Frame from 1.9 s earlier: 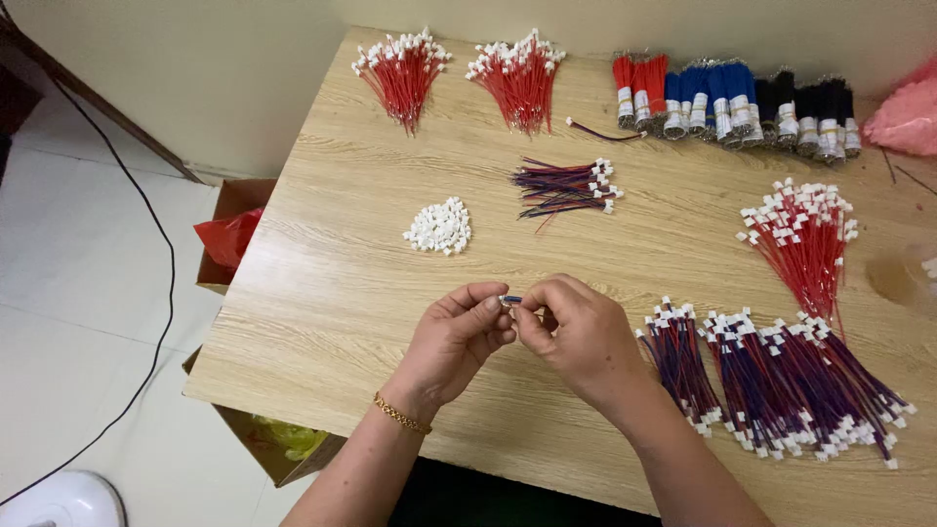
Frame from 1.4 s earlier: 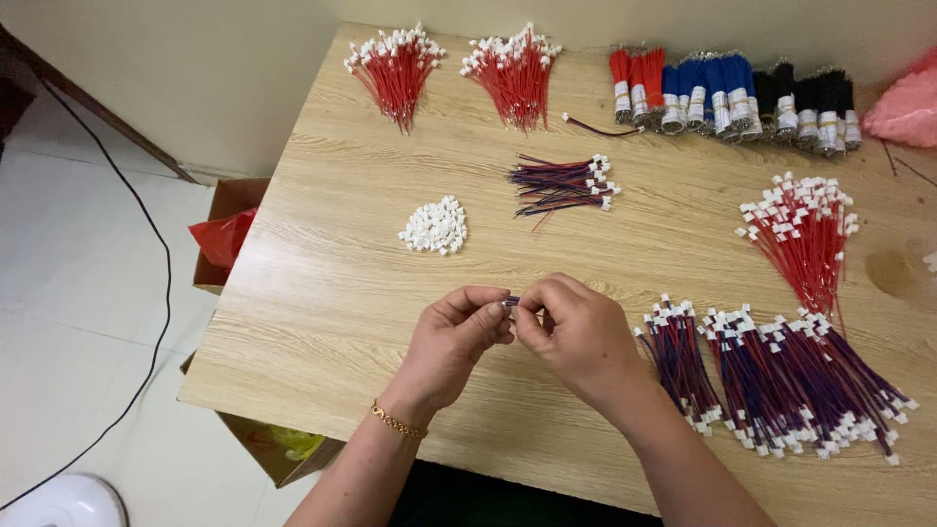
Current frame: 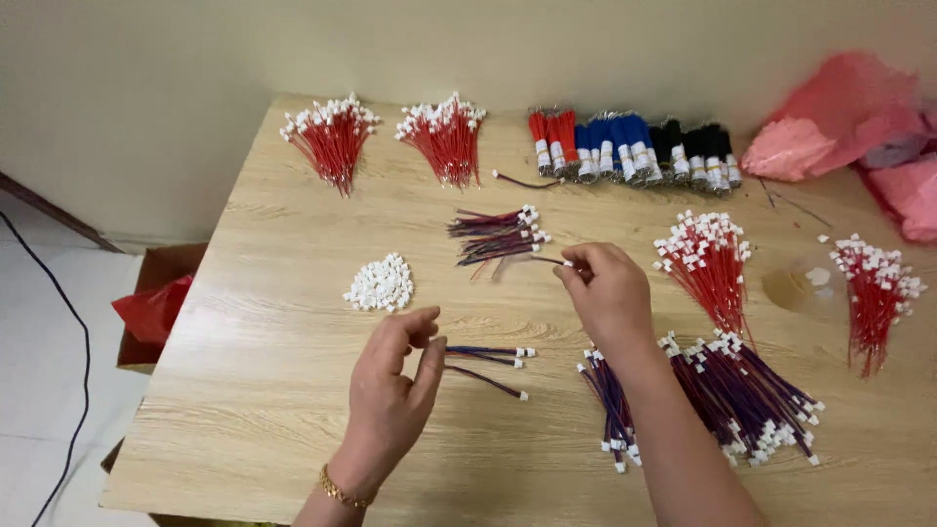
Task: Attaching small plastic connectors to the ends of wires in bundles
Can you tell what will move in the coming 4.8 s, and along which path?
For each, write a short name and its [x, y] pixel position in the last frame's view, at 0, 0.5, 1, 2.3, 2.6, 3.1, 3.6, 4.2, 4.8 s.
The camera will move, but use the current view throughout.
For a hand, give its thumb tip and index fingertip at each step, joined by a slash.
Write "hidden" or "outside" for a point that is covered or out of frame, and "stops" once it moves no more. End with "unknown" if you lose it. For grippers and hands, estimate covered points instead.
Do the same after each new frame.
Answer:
red, blue and black wire set with white plug: [530, 259] [478, 349] [488, 340] [466, 357] [462, 357] [454, 338] [451, 342] [457, 355] [455, 358]
small white plastic connector: hidden hidden hidden hidden hidden hidden [386, 305] [447, 356] [446, 359]
left hand: [438, 341]/[436, 315] [488, 356]/[491, 314] [431, 355]/[437, 358] [449, 352]/[455, 353] [444, 358]/[446, 358] [387, 326]/[385, 314] [392, 314]/[389, 310] [438, 358]/[447, 352] [441, 366]/[445, 366]
right hand: [560, 269]/[566, 256] [506, 353]/[496, 344] [537, 333]/[539, 319] [479, 357]/[476, 359] [473, 359]/[465, 350] [462, 345]/[460, 345] [459, 348]/[458, 351] [463, 364]/[467, 362] [461, 373]/[465, 374]

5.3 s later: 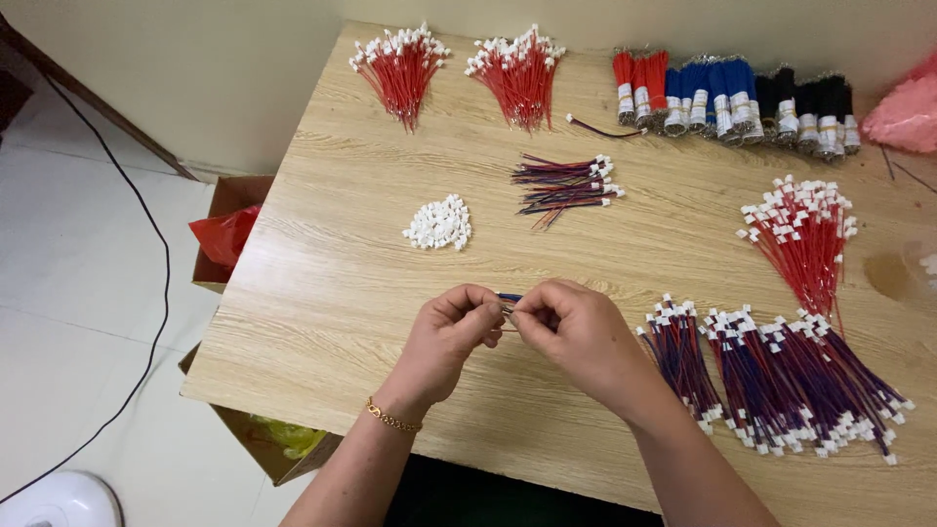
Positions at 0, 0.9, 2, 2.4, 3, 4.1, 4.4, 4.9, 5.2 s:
red, blue and black wire set with white plug: [512, 296] [512, 297] [513, 297] [515, 299] [504, 298] [511, 297] [511, 297] [539, 291] [536, 289]
left hand: [500, 309]/[498, 310] [485, 295]/[499, 292] [495, 305]/[506, 303] [501, 306]/[512, 303] [486, 292]/[498, 287] [496, 294]/[506, 289] [499, 295]/[510, 289] [488, 287]/[494, 282] [482, 289]/[487, 283]
right hand: [519, 320]/[519, 319] [518, 313]/[521, 315] [518, 316]/[521, 322] [517, 314]/[521, 321] [512, 314]/[510, 309] [519, 306]/[525, 311] [513, 301]/[520, 306] [606, 203]/[617, 206] [590, 193]/[605, 208]

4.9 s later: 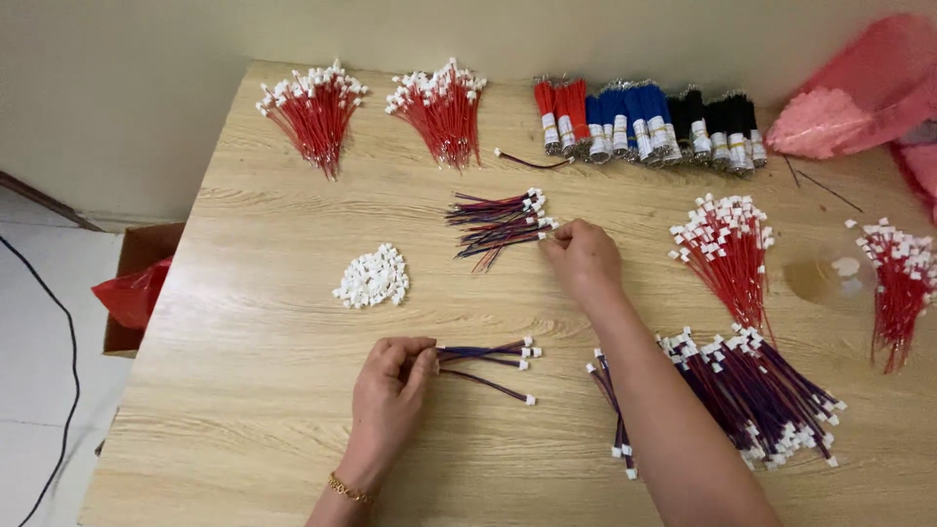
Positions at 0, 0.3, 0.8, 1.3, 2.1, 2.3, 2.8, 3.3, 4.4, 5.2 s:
red, blue and black wire set with white plug: [483, 348] [480, 346] [477, 374] [477, 374] [477, 374] [477, 374] [477, 374] [477, 374] [477, 374] hidden
red, blue and black wire set with white plug: [508, 239] [504, 233] [497, 269] [486, 380] [460, 379] [464, 375] [462, 371] [457, 371] [451, 356] [457, 374]
small white plastic connector: hidden hidden hidden hidden hidden hidden hidden hidden [388, 309] [450, 377]
left hand: [429, 353]/[436, 345] [423, 354]/[428, 346] [425, 358]/[415, 322] [468, 393]/[478, 383] [458, 402]/[463, 402] [449, 390]/[456, 384] [452, 375]/[455, 367] [445, 373]/[443, 367] [392, 314]/[386, 313] [443, 378]/[450, 372]
right hand: [543, 241]/[554, 242] [525, 234]/[542, 247] [536, 278]/[539, 267] [506, 398]/[508, 388] [472, 393]/[474, 391] [473, 390]/[474, 391] [473, 384]/[472, 385] [466, 374]/[460, 365] [457, 363]/[455, 365] [465, 382]/[464, 390]

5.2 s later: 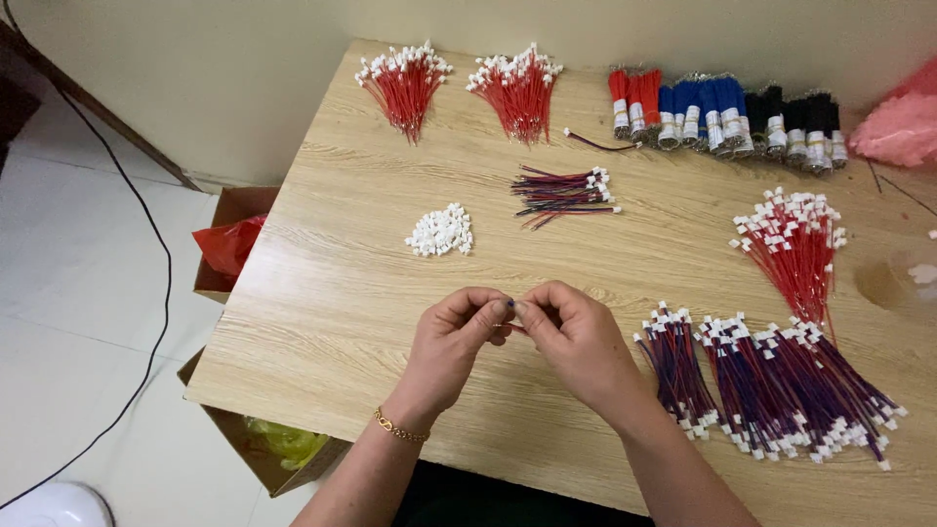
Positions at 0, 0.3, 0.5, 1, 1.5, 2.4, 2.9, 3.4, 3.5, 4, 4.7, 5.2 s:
right hand: [523, 303]/[521, 312] [525, 305]/[522, 314] [522, 311]/[523, 313] [519, 314]/[516, 313] [524, 314]/[523, 317] [525, 317]/[526, 320] [526, 317]/[528, 323] [516, 320]/[519, 324] [516, 317]/[520, 324] [508, 313]/[502, 311] [518, 311]/[525, 316] [512, 310]/[519, 311]

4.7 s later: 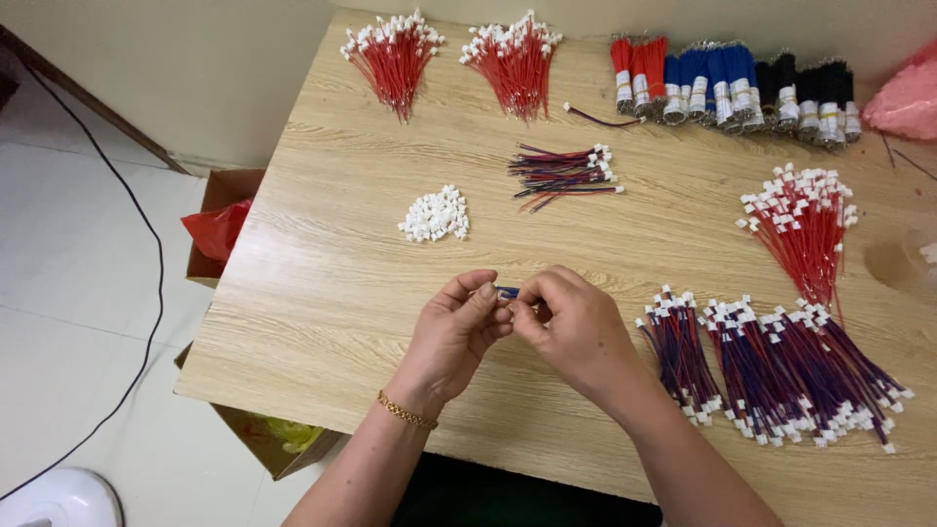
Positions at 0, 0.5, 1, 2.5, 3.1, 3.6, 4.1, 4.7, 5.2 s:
red, blue and black wire set with white plug: [509, 293] [509, 290] [532, 304] [517, 303] stops
red, blue and black wire set with white plug: [575, 190] [575, 190] [577, 184] [545, 301] [522, 301] stops
left hand: [489, 288]/[492, 278] [494, 294]/[499, 285] [484, 283]/[490, 274] [505, 306]/[512, 310] [499, 300]/[508, 293] [505, 299]/[510, 301] [499, 298]/[502, 298] [502, 293]/[511, 293] [507, 298]/[509, 294]
right hand: [516, 302]/[523, 308] [510, 300]/[517, 301] [606, 191]/[618, 184] [592, 272]/[582, 258] [539, 309]/[534, 309] [535, 313]/[532, 314] [521, 306]/[514, 304] [523, 303]/[526, 305] [526, 304]/[529, 306]

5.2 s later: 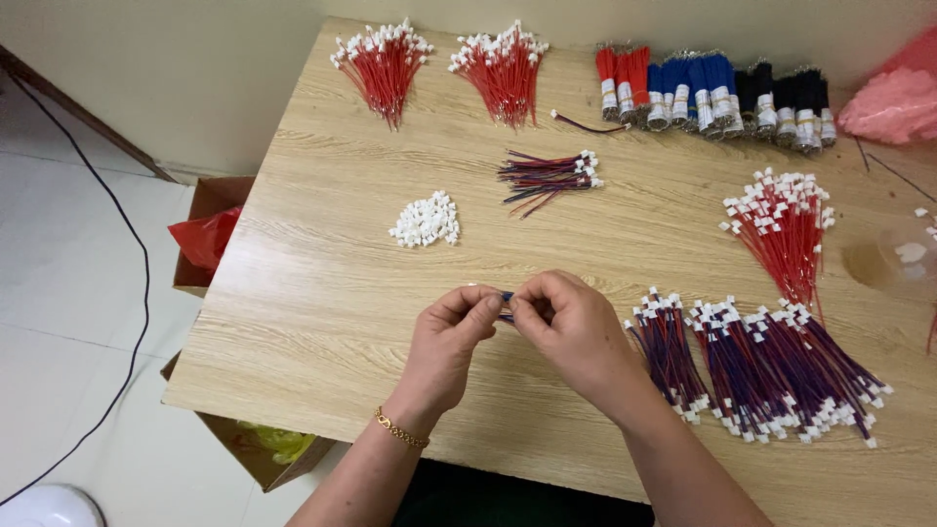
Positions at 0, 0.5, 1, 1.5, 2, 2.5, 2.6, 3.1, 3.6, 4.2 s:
red, blue and black wire set with white plug: [508, 296] [506, 295] [505, 295] [499, 293] [497, 275] [500, 272] [501, 272] [514, 286] [561, 281] [526, 295]
small white plastic connector: hidden hidden hidden hidden hidden hidden hidden [517, 263] [504, 269] [488, 275]
left hand: [497, 298]/[499, 294] [485, 292]/[496, 290] [492, 292]/[496, 294] [487, 294]/[490, 300] [456, 241]/[451, 225] [456, 245]/[453, 243] [456, 247]/[454, 245] [451, 274]/[451, 268] [518, 269]/[524, 258] [478, 272]/[493, 268]
right hand: [515, 303]/[518, 306] [514, 304]/[517, 306] [510, 309]/[513, 311] [504, 309]/[506, 309] [501, 279]/[504, 282] [504, 278]/[505, 279] [503, 280]/[504, 283] [518, 293]/[519, 296] [566, 291]/[564, 292] [533, 305]/[536, 307]

